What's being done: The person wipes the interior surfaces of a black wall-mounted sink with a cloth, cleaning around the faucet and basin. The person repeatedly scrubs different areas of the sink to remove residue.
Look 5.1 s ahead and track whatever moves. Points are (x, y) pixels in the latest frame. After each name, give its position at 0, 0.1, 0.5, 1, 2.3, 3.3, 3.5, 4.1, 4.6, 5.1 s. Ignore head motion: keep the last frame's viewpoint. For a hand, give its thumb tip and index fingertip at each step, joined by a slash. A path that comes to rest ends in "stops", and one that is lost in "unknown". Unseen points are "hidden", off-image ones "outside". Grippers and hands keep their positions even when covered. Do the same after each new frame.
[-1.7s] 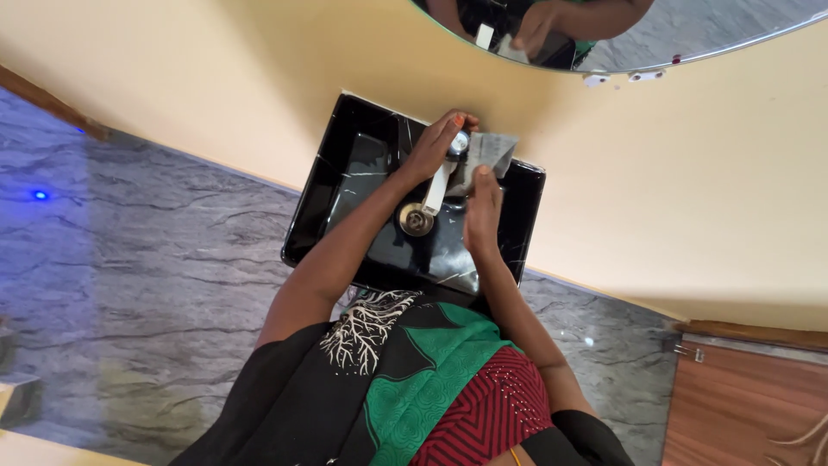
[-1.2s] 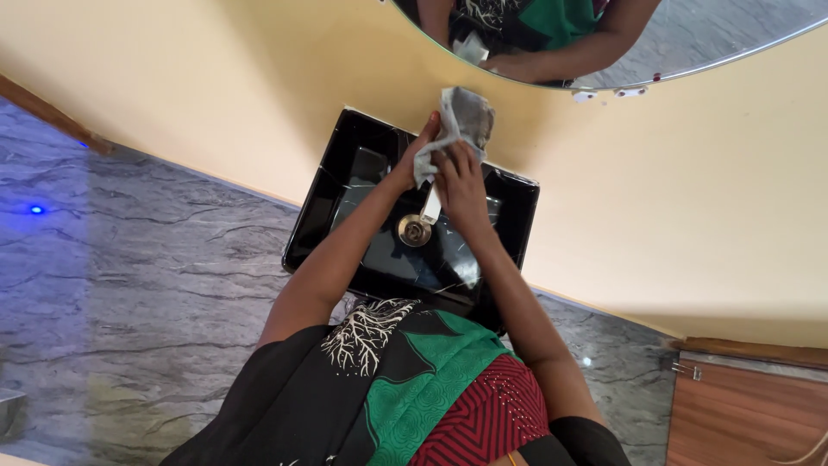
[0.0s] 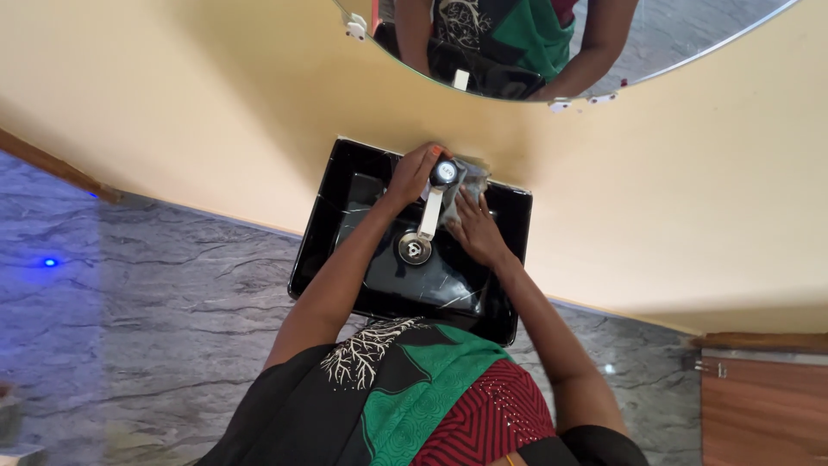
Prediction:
grey cleaning cloth: (466, 189) (466, 194) (462, 206) (464, 194) (424, 186) (421, 167) (411, 182) (416, 180) stops
left hand: (434, 147)/(447, 156) (435, 147)/(446, 155) (439, 148)/(447, 157) (441, 160)/(450, 147) (422, 216)/(426, 184) (435, 193)/(428, 181) (432, 212)/(425, 192) (432, 204)/(432, 184) (436, 201)/(429, 171) (442, 203)/(422, 170)
right hand: (450, 224)/(454, 197) (459, 231)/(457, 203) (449, 240)/(445, 213) (468, 176)/(454, 175) (489, 166)/(465, 169) (475, 173)/(459, 168) (471, 175)/(457, 168) (471, 177)/(458, 173) (466, 176)/(456, 169) (464, 179)/(455, 172)

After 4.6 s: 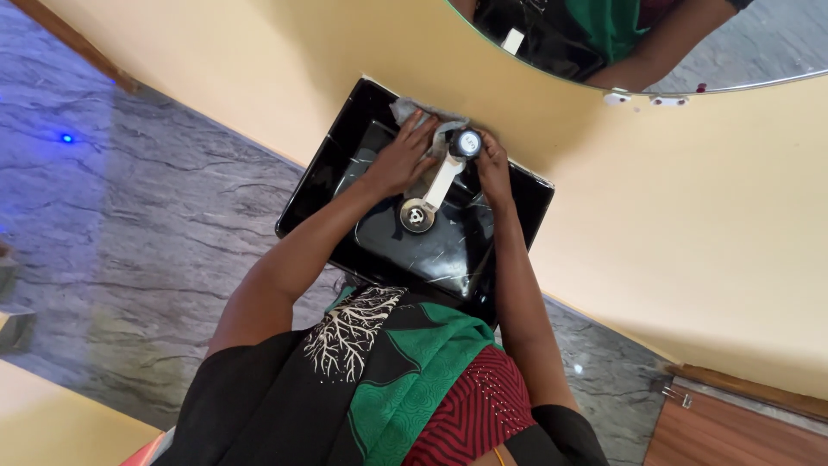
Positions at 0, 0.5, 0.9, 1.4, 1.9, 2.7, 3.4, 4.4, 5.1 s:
grey cleaning cloth: (426, 129) (425, 128) (394, 155) (420, 127) (428, 185) (519, 230) (473, 195) (469, 191) (467, 188)
left hand: (436, 158)/(436, 124) (441, 162)/(428, 121) (422, 167)/(414, 166) (433, 166)/(429, 150) (437, 224)/(439, 189) (457, 256)/(482, 229) (426, 176)/(423, 179) (426, 159)/(431, 149) (434, 155)/(430, 148)
right hand: (474, 139)/(466, 129) (471, 141)/(463, 132) (470, 142)/(461, 133) (474, 149)/(465, 140) (468, 151)/(459, 141) (556, 216)/(543, 213) (469, 187)/(481, 167) (467, 190)/(471, 169) (458, 185)/(464, 173)

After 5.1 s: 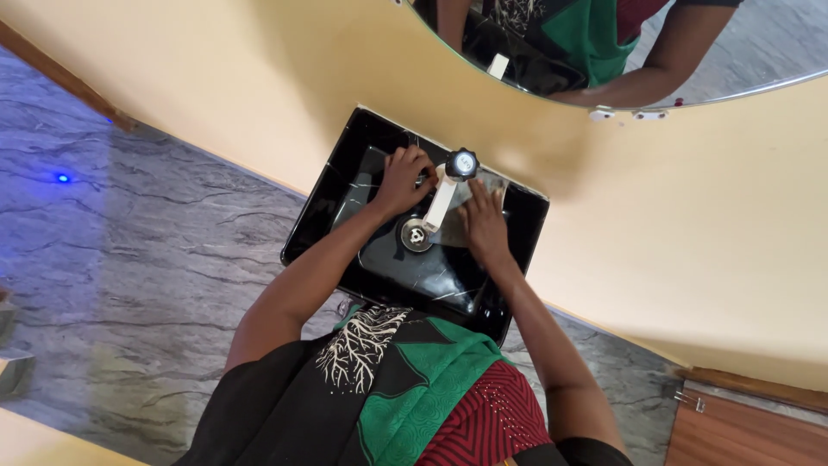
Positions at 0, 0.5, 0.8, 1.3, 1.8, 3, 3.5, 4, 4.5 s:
grey cleaning cloth: (470, 211) (462, 218) (466, 209) (469, 216) (473, 211) (415, 168) (409, 163) (416, 165) (397, 225)
left hand: (436, 182)/(431, 174) (435, 184)/(430, 175) (436, 181)/(432, 172) (437, 180)/(432, 174) (434, 169)/(433, 171) (373, 123)/(390, 131) (378, 127)/(392, 133) (359, 110)/(387, 126) (385, 129)/(402, 145)
right hand: (460, 208)/(466, 196) (464, 213)/(464, 191) (462, 196)/(468, 181) (467, 219)/(464, 188) (460, 220)/(454, 200) (415, 170)/(422, 135) (406, 173)/(407, 145) (385, 169)/(385, 144) (419, 225)/(416, 212)

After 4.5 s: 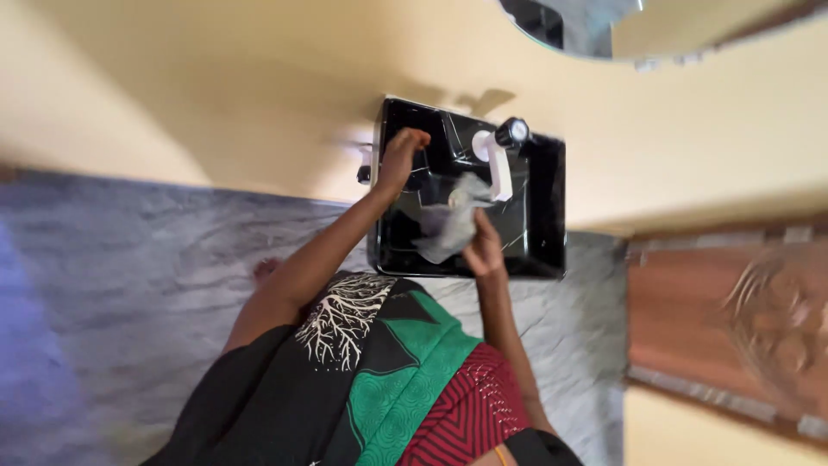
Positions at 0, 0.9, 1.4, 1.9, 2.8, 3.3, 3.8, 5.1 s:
grey cleaning cloth: (452, 217) (406, 233) (418, 242) (472, 242) (451, 251) (483, 240) (432, 230) (420, 242)
left hand: (415, 132)/(427, 140) (404, 212)/(420, 178) (399, 215)/(408, 195) (400, 220)/(417, 214) (457, 248)/(475, 240) (458, 265)/(487, 259) (405, 267)/(433, 263) (391, 244)/(394, 237)
right hand: (474, 211)/(463, 200) (439, 262)/(472, 255) (380, 254)/(398, 229) (456, 232)/(478, 225) (450, 237)/(472, 238) (476, 251)/(485, 252) (491, 245)/(502, 245) (398, 238)/(416, 228)

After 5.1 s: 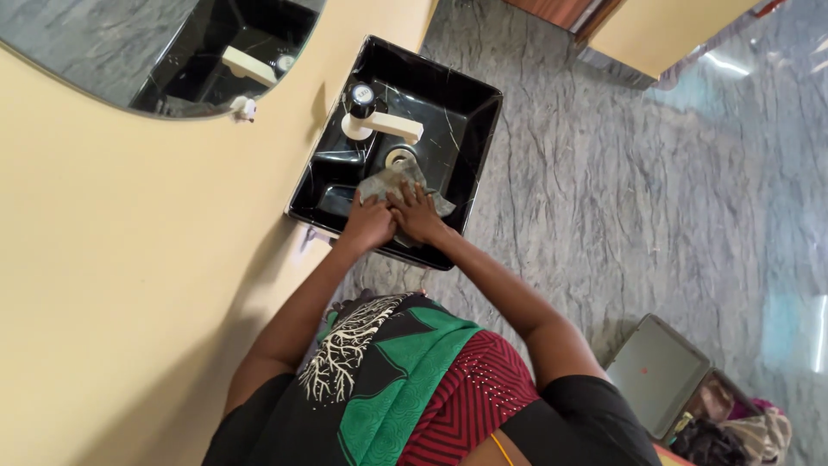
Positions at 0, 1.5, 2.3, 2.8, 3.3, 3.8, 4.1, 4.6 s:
grey cleaning cloth: (404, 194) (355, 207) (369, 228) (385, 222) (407, 211) (351, 191) (369, 218) (363, 220)
left hand: (395, 224)/(388, 219) (327, 177)/(337, 179) (336, 172)/(345, 180) (344, 172)/(350, 180) (343, 175)/(351, 183) (329, 170)/(342, 172) (329, 173)/(337, 164) (341, 174)/(347, 168)
right hand: (391, 215)/(388, 193) (335, 231)/(336, 220) (347, 249)/(351, 227) (375, 240)/(382, 237) (407, 230)/(419, 227) (324, 216)/(328, 214) (357, 238)/(363, 237) (341, 253)/(345, 226)

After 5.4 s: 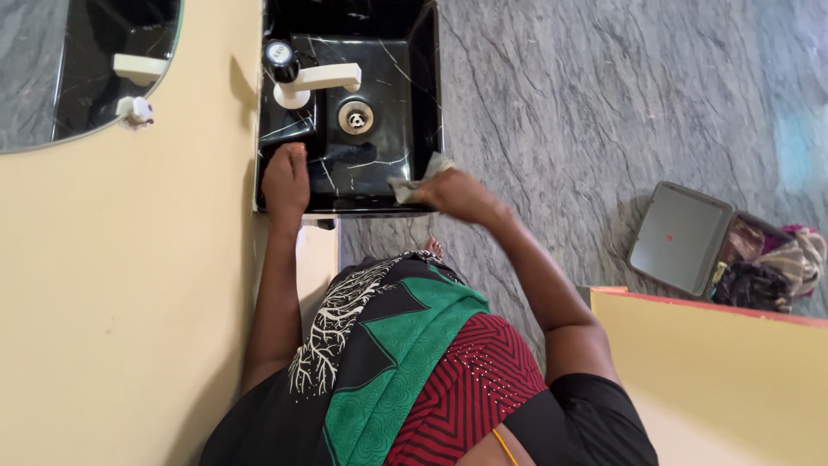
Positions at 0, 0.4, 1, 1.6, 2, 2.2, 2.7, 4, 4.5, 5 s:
grey cleaning cloth: (420, 183) (405, 175) (413, 86) (421, 104) (407, 62) (411, 32) (410, 171) (404, 48) (402, 55) (392, 132)
left hand: (297, 145)/(301, 147) (339, 171)/(334, 173) (375, 183)/(366, 173) (374, 175)/(362, 162) (360, 174)/(348, 162) (355, 170)/(341, 159) (359, 176)/(344, 163) (338, 169)/(334, 164) stops
right hand: (417, 191)/(422, 194) (403, 212)/(395, 184) (430, 60)/(420, 13) (405, 166)/(406, 156) (403, 100)/(403, 81) (407, 45)/(408, 46) (408, 209)/(406, 207) (410, 94)/(394, 72) (411, 79)/(405, 78) (400, 151)/(390, 148)

